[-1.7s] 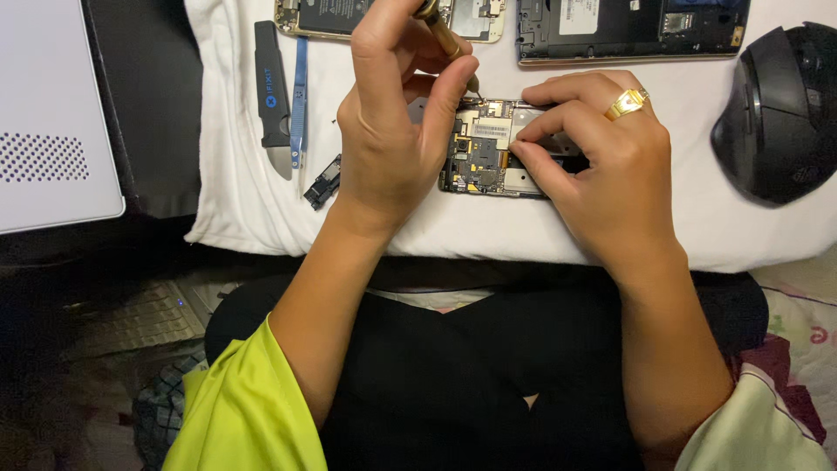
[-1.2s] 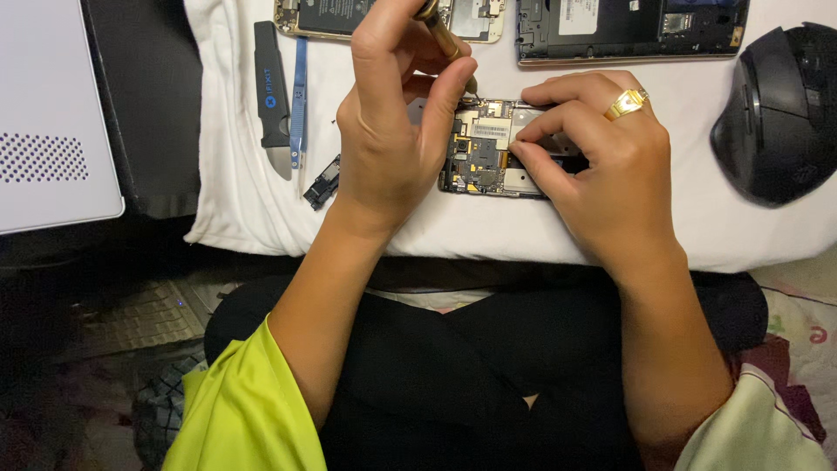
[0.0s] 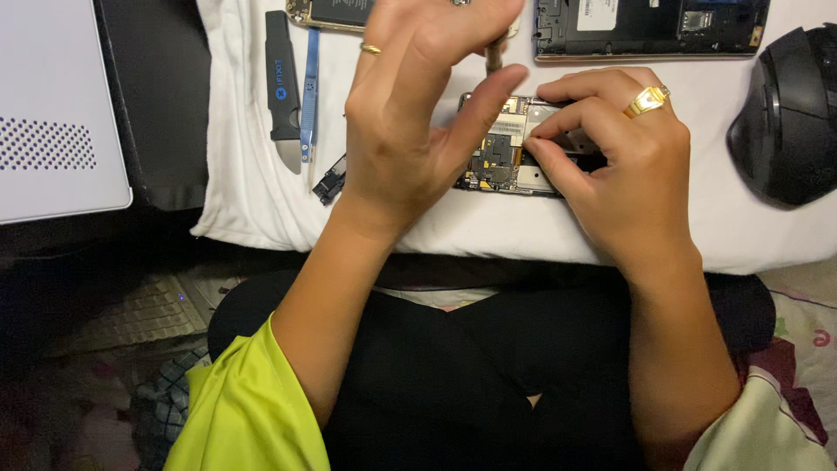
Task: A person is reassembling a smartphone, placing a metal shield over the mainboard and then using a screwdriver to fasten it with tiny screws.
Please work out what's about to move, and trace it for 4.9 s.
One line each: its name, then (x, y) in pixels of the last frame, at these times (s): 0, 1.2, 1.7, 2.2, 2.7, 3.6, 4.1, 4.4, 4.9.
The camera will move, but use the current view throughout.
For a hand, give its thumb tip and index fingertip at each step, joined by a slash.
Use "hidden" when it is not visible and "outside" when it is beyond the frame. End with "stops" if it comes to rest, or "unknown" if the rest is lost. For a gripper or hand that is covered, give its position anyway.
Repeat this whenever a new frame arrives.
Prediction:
gold precision screwdriver: (494, 50) (520, 57) (520, 59) (514, 48) outside (235, 2) (354, 124) (353, 129) (360, 135)
open smartphone chassis with mainboard: (534, 148) (536, 149) (534, 149) (534, 149) (534, 146) (506, 145) (540, 157) (574, 194) (549, 178)
small black speaker module cover: (332, 179) (332, 179) (332, 179) (332, 179) (332, 179) (332, 179) (362, 153) (366, 153) (383, 158)
left hand: (516, 62)/(507, 5) (522, 56)/(539, 20) (520, 69)/(545, 16) (512, 62)/(538, 5) (389, 1)/outside (262, 40)/outside (377, 173)/(335, 142) (361, 169)/(333, 158) (393, 157)/(403, 78)
right hand: (532, 130)/(546, 136) (539, 131)/(552, 136) (536, 131)/(548, 135) (531, 131)/(547, 137) (537, 124)/(543, 131) (469, 98)/(481, 89) (508, 200)/(531, 90) (549, 164)/(583, 98) (595, 179)/(625, 43)

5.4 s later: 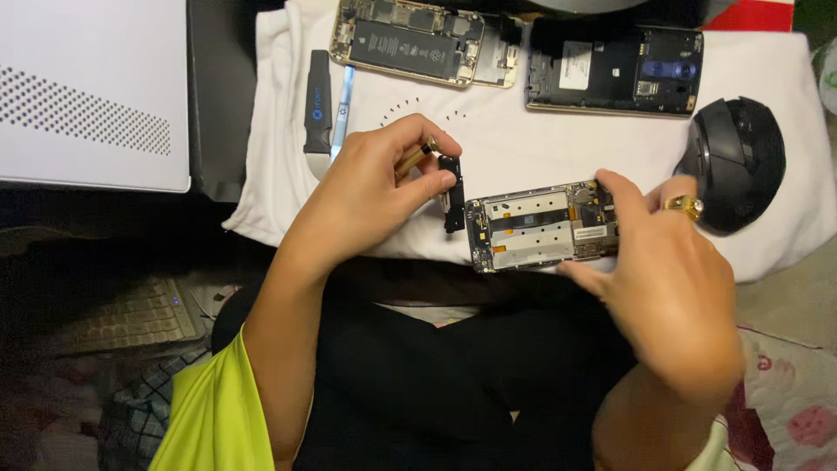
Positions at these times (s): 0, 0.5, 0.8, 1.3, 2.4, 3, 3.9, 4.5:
gold precision screwdriver: (412, 158) (425, 157) (439, 156) (446, 159) (454, 163) (462, 166) (475, 184) (478, 175)
open smartphone chassis with mainboard: (547, 228) (542, 203) (543, 193) (541, 196) (549, 198) stops
small black speaker module cover: (451, 194) (457, 190) (474, 188) (475, 192) (484, 184) (484, 187) (486, 193) (491, 190)
left hand: (447, 180)/(453, 160) (455, 172)/(459, 155) (472, 169)/(474, 146) (477, 172)/(470, 148) (481, 185)/(483, 148) (487, 194)/(481, 156) (482, 195)/(472, 193) (501, 238)/(489, 151)
right hand: (567, 270)/(610, 178) (510, 249)/(518, 161) (479, 240)/(489, 140) (476, 224)/(483, 148) (490, 242)/(503, 149) (489, 241)/(501, 151) (483, 237)/(499, 153) (496, 240)/(506, 158)

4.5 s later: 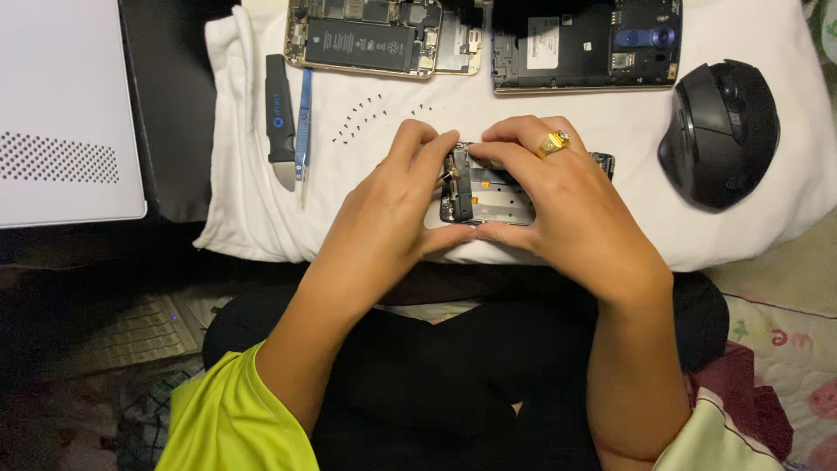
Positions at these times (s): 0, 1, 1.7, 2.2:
left hand: (477, 233)/(454, 144) (456, 239)/(447, 153) (451, 226)/(449, 149) (455, 224)/(443, 156)
right hand: (472, 235)/(474, 149) (479, 231)/(457, 183) stops

